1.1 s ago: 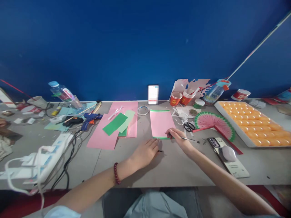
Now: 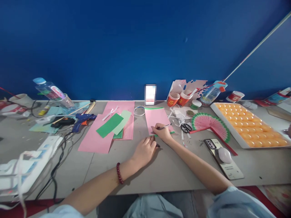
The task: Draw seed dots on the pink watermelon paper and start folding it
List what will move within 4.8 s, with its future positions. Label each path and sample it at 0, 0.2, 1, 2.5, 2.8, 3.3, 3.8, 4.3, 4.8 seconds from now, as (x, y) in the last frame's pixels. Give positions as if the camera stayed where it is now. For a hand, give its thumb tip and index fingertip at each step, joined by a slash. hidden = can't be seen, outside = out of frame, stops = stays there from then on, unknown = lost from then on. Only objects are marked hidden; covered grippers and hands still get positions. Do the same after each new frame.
black pen: (162, 127) (162, 127) (165, 128) (167, 127) (167, 128) (166, 127) (170, 129) stops
right hand: (151, 126)/(157, 131) (152, 127)/(157, 131) (156, 125)/(161, 131) (158, 125)/(163, 130) (158, 125)/(163, 130) (158, 125)/(162, 130) (161, 124)/(166, 130) stops

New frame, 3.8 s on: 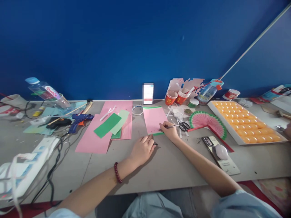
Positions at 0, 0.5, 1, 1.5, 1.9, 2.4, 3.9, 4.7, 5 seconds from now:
black pen: (168, 127) (168, 127) (168, 127) (171, 126) (171, 126) (171, 126) (174, 126) (176, 124) (176, 124)
right hand: (159, 123)/(165, 129) (159, 124)/(165, 129) (160, 124)/(164, 129) (163, 123)/(168, 129) (162, 123)/(168, 129) (162, 124)/(168, 129) (166, 123)/(169, 128) (169, 123)/(172, 128) (169, 123)/(173, 128)

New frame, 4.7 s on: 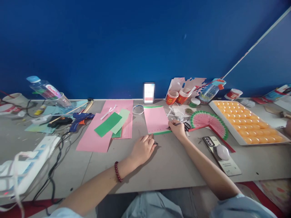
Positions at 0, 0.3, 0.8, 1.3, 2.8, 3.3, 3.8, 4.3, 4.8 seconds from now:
black pen: (177, 124) (177, 124) (180, 123) (180, 123) (181, 123) (181, 126) (164, 129) stops
right hand: (169, 123)/(173, 127) (170, 123)/(173, 127) (173, 121)/(177, 126) (172, 121)/(176, 126) (174, 121)/(178, 126) (172, 119)/(173, 125) (157, 129)/(155, 128) stops

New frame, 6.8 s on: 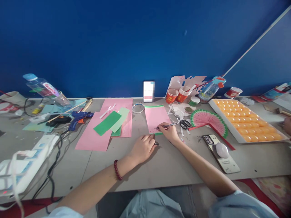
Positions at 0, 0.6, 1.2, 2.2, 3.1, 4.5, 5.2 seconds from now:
black pen: (166, 127) (168, 126) (168, 126) (170, 125) (172, 124) stops
right hand: (160, 127)/(158, 128) (162, 126)/(160, 128) (164, 126)/(161, 128) (165, 125)/(163, 127) (166, 124)/(164, 127) stops

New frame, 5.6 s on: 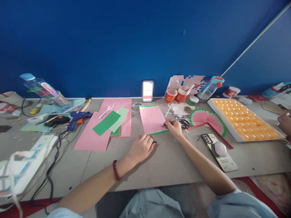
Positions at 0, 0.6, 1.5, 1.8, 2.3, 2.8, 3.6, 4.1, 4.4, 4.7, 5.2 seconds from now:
black pen: (171, 123) (171, 123) (174, 122) (174, 122) (174, 122) (176, 122) (175, 122) (176, 122) (176, 120) (176, 119) (162, 126)
black pen cap: (155, 142) (155, 142) (155, 142) (155, 142) (155, 142) (155, 142) (155, 142) (155, 142) (155, 142) (157, 144) (159, 148)
left hand: (154, 143)/(152, 144) (154, 143)/(152, 144) (154, 143)/(152, 144) (153, 143)/(152, 144) (154, 143)/(152, 143) (154, 143)/(152, 144) (154, 143)/(152, 143) (154, 143)/(152, 144) (154, 143)/(152, 143) (155, 146)/(153, 146) (157, 149)/(157, 147)

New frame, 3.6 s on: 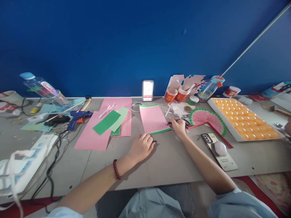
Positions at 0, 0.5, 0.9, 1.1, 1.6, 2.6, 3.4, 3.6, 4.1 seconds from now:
black pen: (176, 122) (176, 121) (176, 120) (176, 118) (163, 126) stops
black pen cap: (155, 141) (155, 141) (155, 142) (157, 144) (159, 147) stops
left hand: (154, 143)/(152, 143) (154, 143)/(152, 143) (154, 143)/(152, 143) (155, 145)/(153, 145) (158, 148)/(157, 146) stops

